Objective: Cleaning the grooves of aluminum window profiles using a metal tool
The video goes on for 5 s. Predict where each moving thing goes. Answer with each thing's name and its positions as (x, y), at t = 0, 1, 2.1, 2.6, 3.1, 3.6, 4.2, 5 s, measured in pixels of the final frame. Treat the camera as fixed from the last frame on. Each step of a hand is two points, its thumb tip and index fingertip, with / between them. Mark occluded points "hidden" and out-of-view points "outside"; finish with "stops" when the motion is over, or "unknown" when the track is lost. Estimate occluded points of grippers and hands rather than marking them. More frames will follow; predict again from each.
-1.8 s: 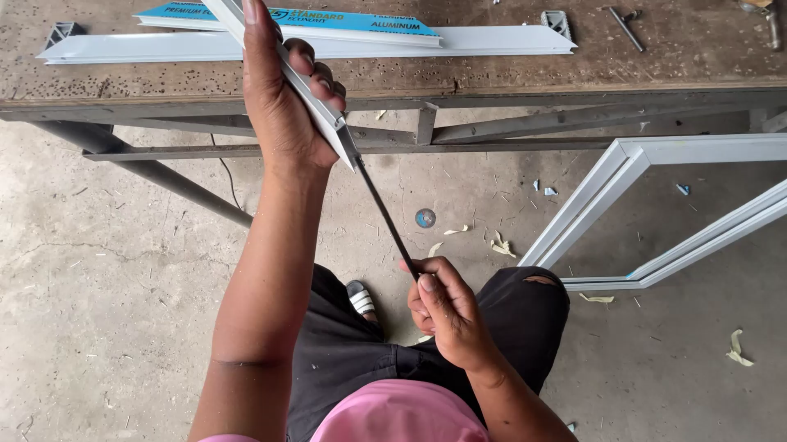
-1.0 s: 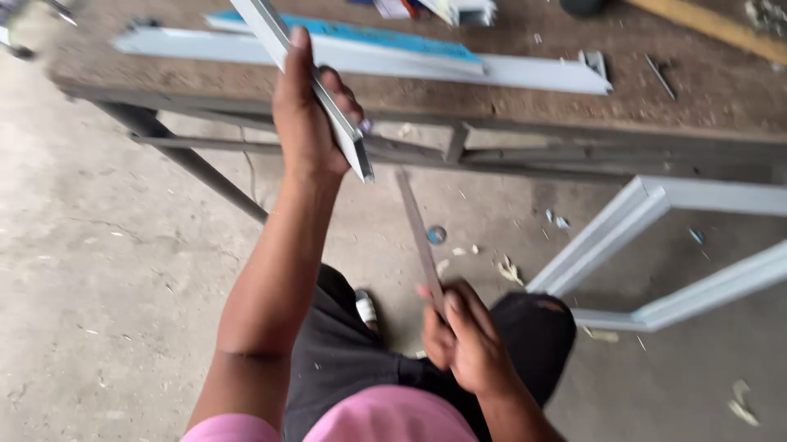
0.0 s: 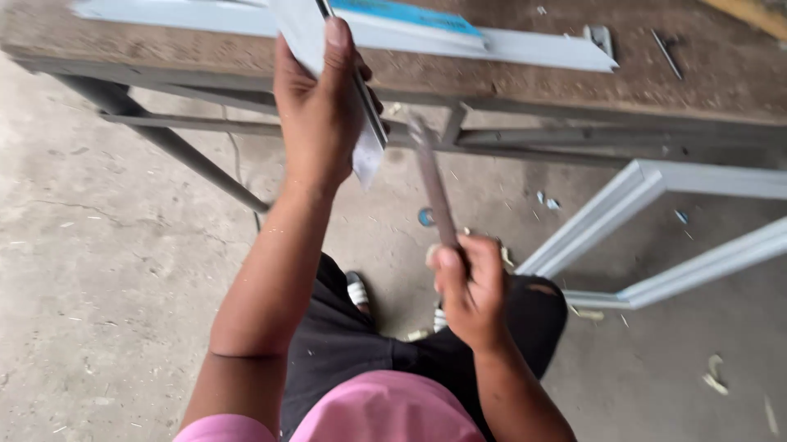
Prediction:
flat metal file: (435, 190) (447, 228) (454, 204) (424, 188) (460, 203) (402, 205) (409, 205) (440, 219)
short white aluminum profile with blue film: (326, 61) (357, 25) (356, 59) (378, 75) (291, 20) (323, 72) (331, 66) (411, 76)
left hand: (335, 28)/(333, 33) (396, 119)/(350, 70) (346, 4)/(365, 79) (386, 30)/(392, 53) outside/(306, 43) (281, 21)/(328, 83) (300, 15)/(324, 94) (421, 59)/(438, 66)
right hand: (450, 256)/(453, 245) (439, 273)/(454, 276) (457, 267)/(454, 266) (435, 227)/(441, 228) (463, 253)/(464, 259) (429, 272)/(422, 231) (437, 267)/(432, 228) (452, 249)/(447, 207)

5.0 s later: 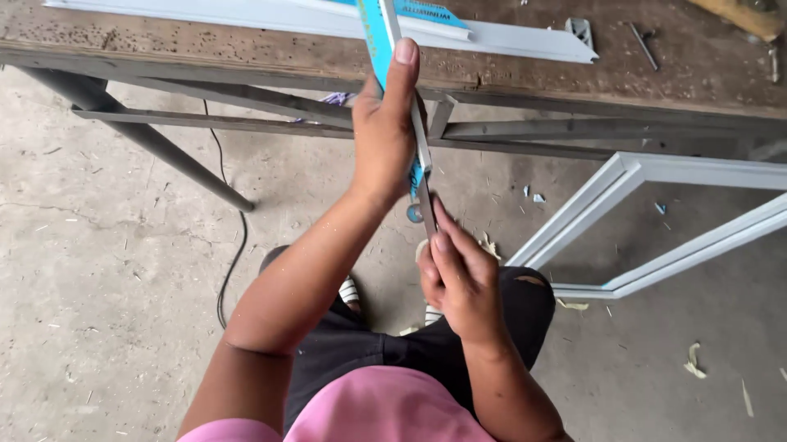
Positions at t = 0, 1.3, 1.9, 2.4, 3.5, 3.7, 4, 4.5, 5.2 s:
flat metal file: (428, 211) (447, 220) (493, 197) (445, 186) (450, 209) (432, 210) (430, 210) (509, 225) (491, 168)
short white aluminum profile with blue film: (396, 68) (396, 78) (380, 79) (359, 26) outside outside outside stops
short white aluminum profile with blue film: (350, 6) (350, 6) (350, 6) (350, 6) (350, 6) (350, 6) outside (324, 17) (414, 44)
left hand: (405, 49)/(422, 58) outside/(374, 12) outside outside unknown
right hand: (440, 241)/(434, 199) (446, 280)/(461, 261) (486, 251)/(489, 241) (438, 215)/(434, 215) (450, 231)/(444, 233) (436, 233)/(432, 241) (434, 234)/(431, 240) (475, 225)/(495, 227) (476, 212)/(487, 224)

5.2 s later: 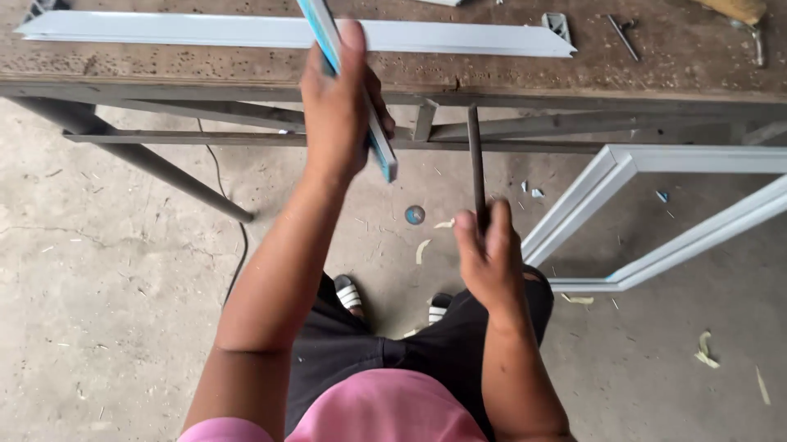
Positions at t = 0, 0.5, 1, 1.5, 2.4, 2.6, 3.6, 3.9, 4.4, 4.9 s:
flat metal file: (477, 169) (419, 222) (413, 197) (423, 195) (401, 208) (402, 207) (411, 220) (430, 241) (450, 119) (466, 189)
short white aluminum profile with blue film: (344, 68) (387, 76) (328, 62) (325, 79) (307, 79) (315, 83) (312, 77) (343, 68) (378, 108) (304, 59)
left hand: (352, 25)/(355, 61) (348, 12)/(345, 50) (357, 25)/(349, 45) (394, 61)/(361, 57) (309, 26)/(323, 68) (316, 28)/(329, 79) (354, 24)/(348, 54) (380, 6)/(363, 21) (371, 36)/(370, 53) (378, 42)/(346, 41)
right hand: (465, 214)/(477, 225) (438, 271)/(431, 271) (424, 233)/(425, 241) (433, 220)/(435, 234) (421, 265)/(406, 253) (423, 263)/(405, 254) (432, 276)/(421, 285) (461, 289)/(432, 281) (455, 181)/(461, 178) (453, 223)/(458, 216)

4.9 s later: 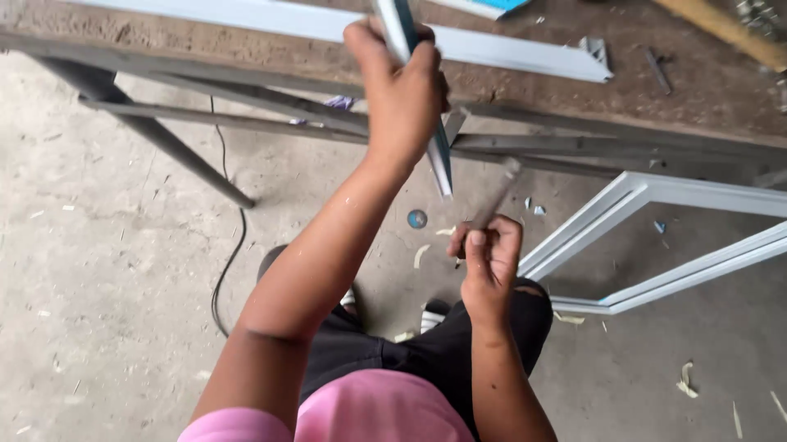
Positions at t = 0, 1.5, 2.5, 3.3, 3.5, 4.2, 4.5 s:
flat metal file: (492, 203) (526, 210) (422, 242) (470, 234) (435, 234) (415, 228) (419, 235)
short white aluminum profile with blue film: (412, 61) (436, 109) (377, 97) (336, 80) (343, 75) (386, 102) (394, 112)
left hand: (424, 48)/(393, 43) (368, 82)/(314, 12) (357, 38)/(367, 55) (292, 5)/(327, 17) (296, 6)/(337, 37) (343, 42)/(387, 86) (358, 50)/(390, 99)
right hand: (477, 235)/(481, 229) (462, 240)/(495, 250) (444, 295)/(427, 303) (477, 275)/(466, 291) (448, 298)/(442, 268) (428, 284)/(420, 259) (433, 289)/(426, 271)

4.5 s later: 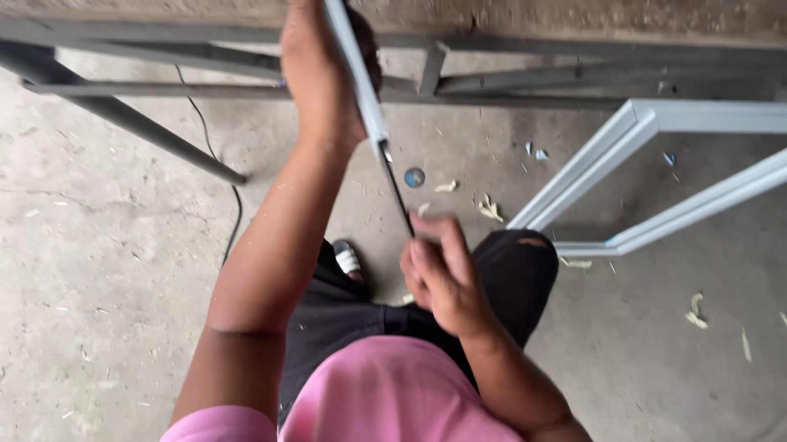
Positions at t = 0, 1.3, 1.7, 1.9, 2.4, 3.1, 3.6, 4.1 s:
flat metal file: (398, 194) (457, 109) (450, 147) (427, 130) (483, 209) (467, 161) (432, 171) (430, 184)
short white aluminum profile with blue film: (352, 55) (369, 45) (366, 27) (390, 56) (379, 46) (419, 82) (420, 63) (425, 52)
left hand: outside/(345, 39) outside outside outside outside outside/(362, 13) outside/(411, 14) outside
right hand: (418, 249)/(410, 231) (461, 199)/(469, 170) (457, 231)/(467, 201) (439, 213)/(447, 187) (468, 247)/(462, 232) (449, 203)/(440, 199) (439, 218)/(430, 217) (442, 232)/(427, 243)

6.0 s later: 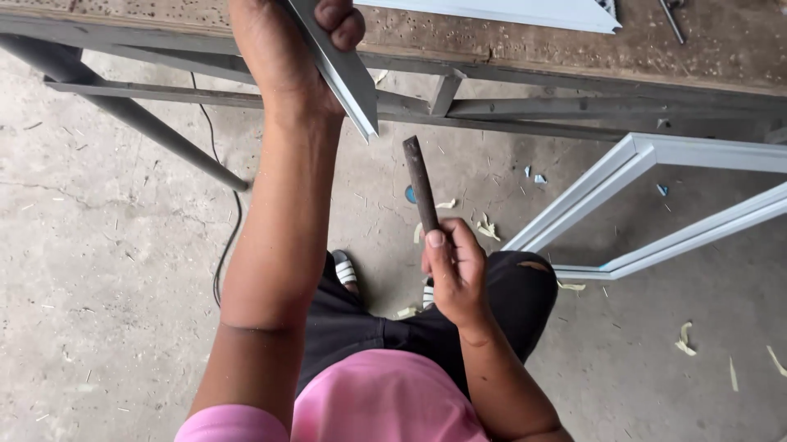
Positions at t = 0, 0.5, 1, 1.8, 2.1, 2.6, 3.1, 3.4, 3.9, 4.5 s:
flat metal file: (422, 190) (411, 193) (401, 208) (392, 210) (404, 199) (394, 220) (400, 232) (421, 239) (457, 285) (415, 208)
short white aluminum profile with blue film: hidden (352, 56) (348, 64) (333, 58) (316, 46) (325, 57) (333, 66) (369, 82) (341, 25) outside
right hand: (433, 231)/(425, 229) (430, 248)/(423, 206) (424, 261)/(413, 222) (411, 243)/(411, 247) (425, 242)/(423, 246) (419, 263)/(396, 267) (425, 271)/(404, 278) (436, 258)/(416, 267) (475, 307)/(451, 309) (420, 224)/(416, 235)

